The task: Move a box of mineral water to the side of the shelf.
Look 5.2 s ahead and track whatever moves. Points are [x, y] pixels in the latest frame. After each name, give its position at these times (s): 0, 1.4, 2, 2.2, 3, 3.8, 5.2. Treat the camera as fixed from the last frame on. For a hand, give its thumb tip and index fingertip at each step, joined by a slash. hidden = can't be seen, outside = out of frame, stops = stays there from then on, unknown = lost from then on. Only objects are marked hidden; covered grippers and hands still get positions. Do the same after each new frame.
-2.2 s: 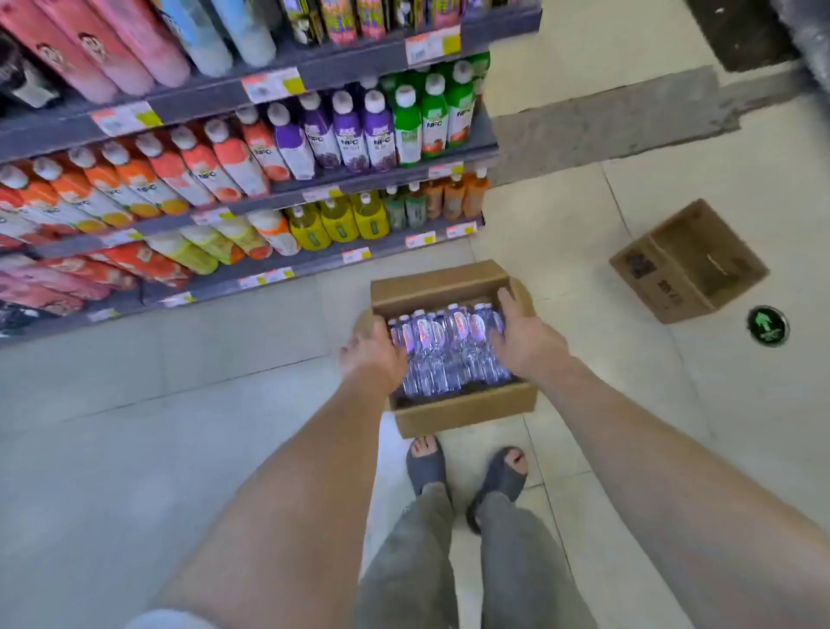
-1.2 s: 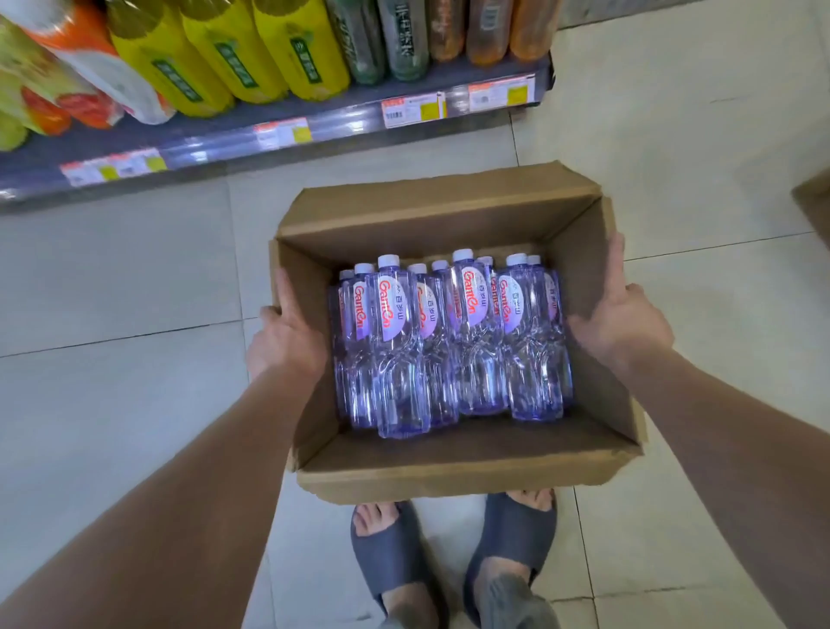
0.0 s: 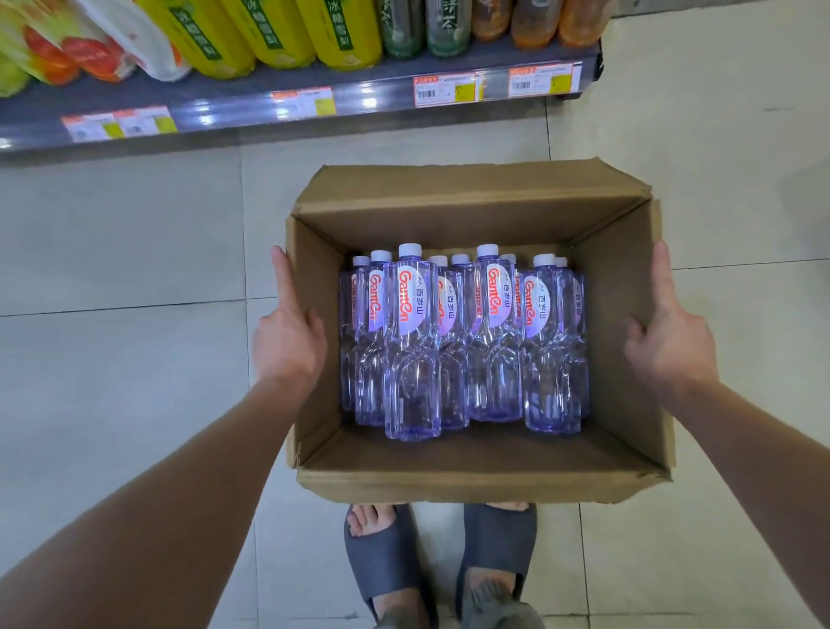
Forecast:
open cardboard box of water bottles: [477, 337] [420, 383] [142, 394] outside outside outside outside
left hand: [306, 312]/[266, 248] [173, 399]/[119, 310] outside outside outside outside outside
right hand: [634, 321]/[670, 239] [607, 351]/[625, 228] [85, 344]/[1, 77] outside outside outside outside

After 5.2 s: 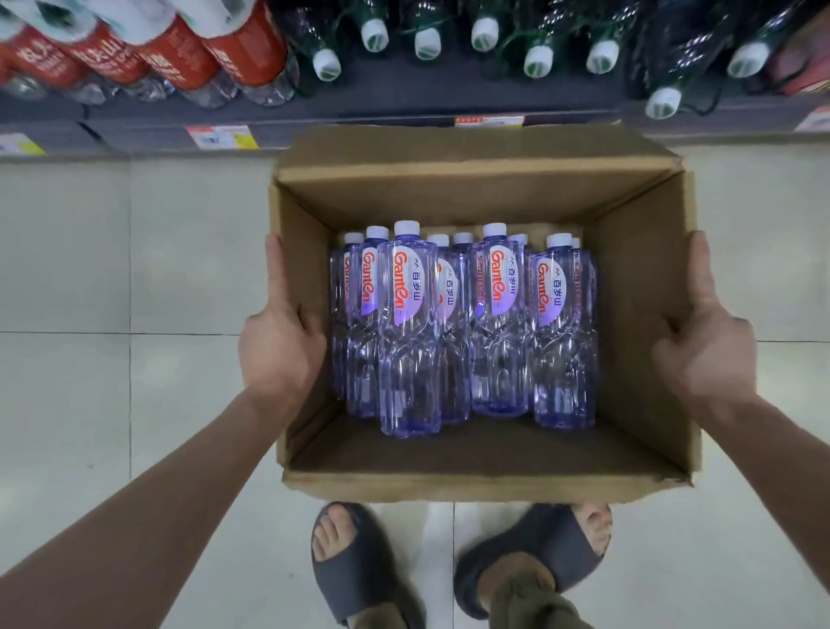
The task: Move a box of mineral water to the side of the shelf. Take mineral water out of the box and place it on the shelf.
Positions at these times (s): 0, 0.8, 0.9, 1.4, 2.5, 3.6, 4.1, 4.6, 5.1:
left hand: [298, 309]/[259, 236] [393, 309]/[352, 283] [405, 314]/[357, 287] [460, 324]/[387, 297] unknown
right hand: [661, 321]/[706, 232] [606, 308]/[652, 230] [584, 304]/[616, 250] [521, 313]/[593, 303] unknown

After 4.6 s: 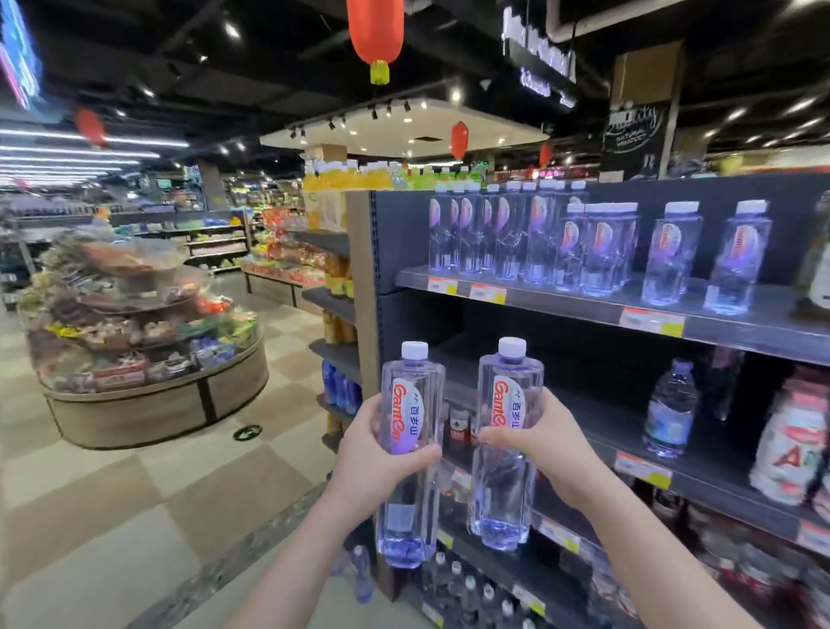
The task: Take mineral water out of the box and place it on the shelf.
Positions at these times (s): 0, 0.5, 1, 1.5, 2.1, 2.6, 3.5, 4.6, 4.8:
Ganten mineral water bottle: [506, 444] [414, 372] [424, 340] [428, 326] [428, 325] [438, 322] [443, 316] hidden hidden
Ganten mineral water bottle: [410, 457] [355, 369] [371, 351] [379, 355] [378, 358] [384, 359] [397, 346] [424, 330] [422, 333]
left hand: [443, 452]/[399, 393] [374, 374]/[361, 341] [386, 354]/[380, 331] [391, 361]/[384, 339] [392, 363]/[385, 342] [396, 362]/[389, 339] [408, 349]/[402, 328] [428, 340]/[430, 314] [426, 338]/[432, 316]
right hand: [481, 437]/[505, 398] [408, 363]/[431, 355] [420, 335]/[439, 334] [423, 317]/[437, 315] [421, 327]/[444, 314] [429, 322]/[454, 309] [437, 326]/[466, 304] [454, 338]/[481, 317] [442, 336]/[474, 315]

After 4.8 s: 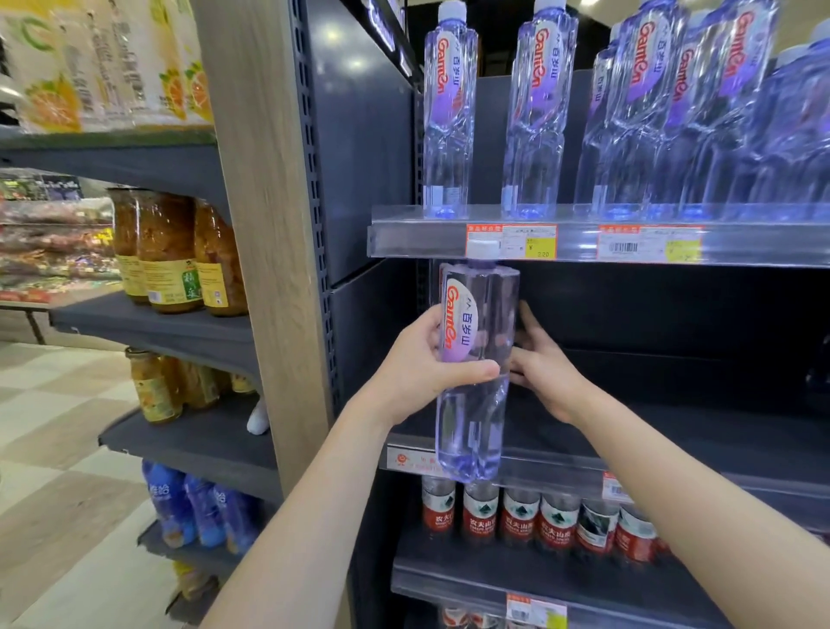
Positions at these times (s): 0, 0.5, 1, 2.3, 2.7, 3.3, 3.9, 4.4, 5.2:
Ganten mineral water bottle: [473, 363] [447, 366] [450, 342] [448, 330] [449, 328] [442, 332] stops
left hand: [492, 373]/[475, 317] [465, 364]/[451, 325] [469, 350]/[448, 300] [437, 356]/[424, 320] [441, 347]/[425, 315] [445, 375]/[434, 336] outside unknown
right hand: [482, 356]/[511, 303] [501, 362]/[526, 311] [520, 390]/[537, 335] [444, 356]/[463, 313] [446, 349]/[466, 307] [471, 384]/[480, 326] outside unknown

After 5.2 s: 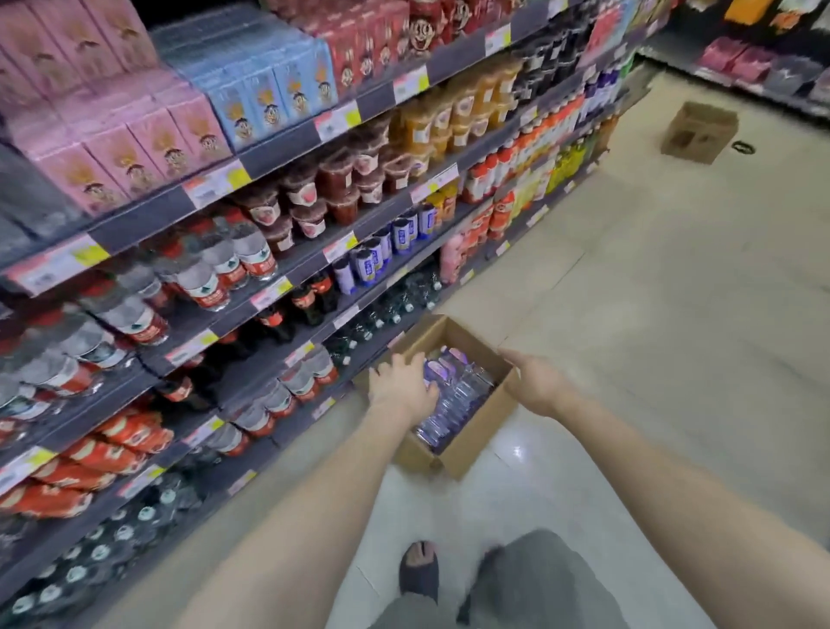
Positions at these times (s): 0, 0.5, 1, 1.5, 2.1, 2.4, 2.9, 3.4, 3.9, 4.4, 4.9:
Ganten mineral water bottle: hidden [446, 374] [446, 374] [446, 374] [448, 374] [451, 372] [445, 345] [421, 285] [466, 379] hidden hidden
Ganten mineral water bottle: hidden [435, 394] [435, 394] [435, 394] [438, 396] [440, 394] [428, 368] [392, 320] [372, 499] hidden hidden
left hand: [433, 382]/[418, 356] [455, 350]/[437, 347] [444, 371]/[428, 369] [435, 383]/[416, 384] [441, 384]/[413, 395] [444, 385]/[421, 395] [443, 361]/[415, 367] [412, 326]/[370, 308] [385, 456]/[197, 443] unknown
right hand: [511, 388]/[502, 353] [483, 329]/[483, 328] [462, 356]/[465, 355] [438, 371]/[444, 363] [438, 378]/[447, 373] [444, 377]/[448, 368] [442, 355]/[439, 340] [414, 306]/[406, 276] [389, 394]/[340, 306] unknown

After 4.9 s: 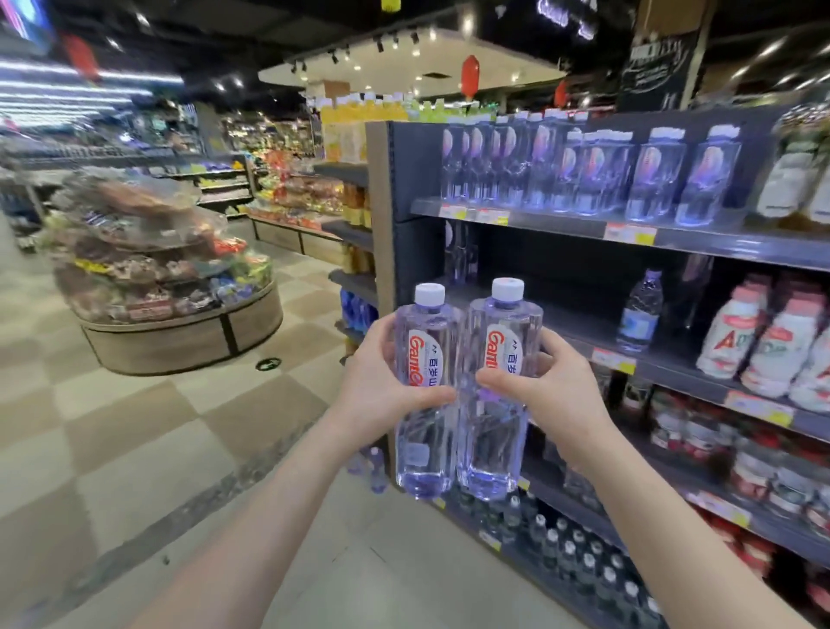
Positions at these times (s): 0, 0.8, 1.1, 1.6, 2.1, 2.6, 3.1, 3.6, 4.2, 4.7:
Ganten mineral water bottle: [498, 392] [382, 267] [388, 255] [407, 256] [416, 245] stops
Ganten mineral water bottle: [427, 393] [346, 274] [350, 269] [378, 279] [383, 274] [388, 274] [401, 266] [435, 258] [442, 252] [445, 258]
left hand: [458, 398]/[416, 315] [367, 289]/[361, 256] [371, 282]/[371, 253] [397, 283]/[395, 257] [401, 278]/[400, 252] [405, 281]/[404, 254] [418, 273]/[419, 247] [454, 267]/[452, 244] [459, 256]/[461, 233] [456, 261]/[461, 242]
right hand: [477, 376]/[504, 331] [395, 268]/[408, 264] [398, 254]/[420, 252] [420, 250]/[434, 244] [429, 243]/[444, 234] [427, 245]/[450, 235] [445, 250]/[462, 247] [444, 272]/[460, 241] [452, 266]/[464, 248] [455, 267]/[467, 253]

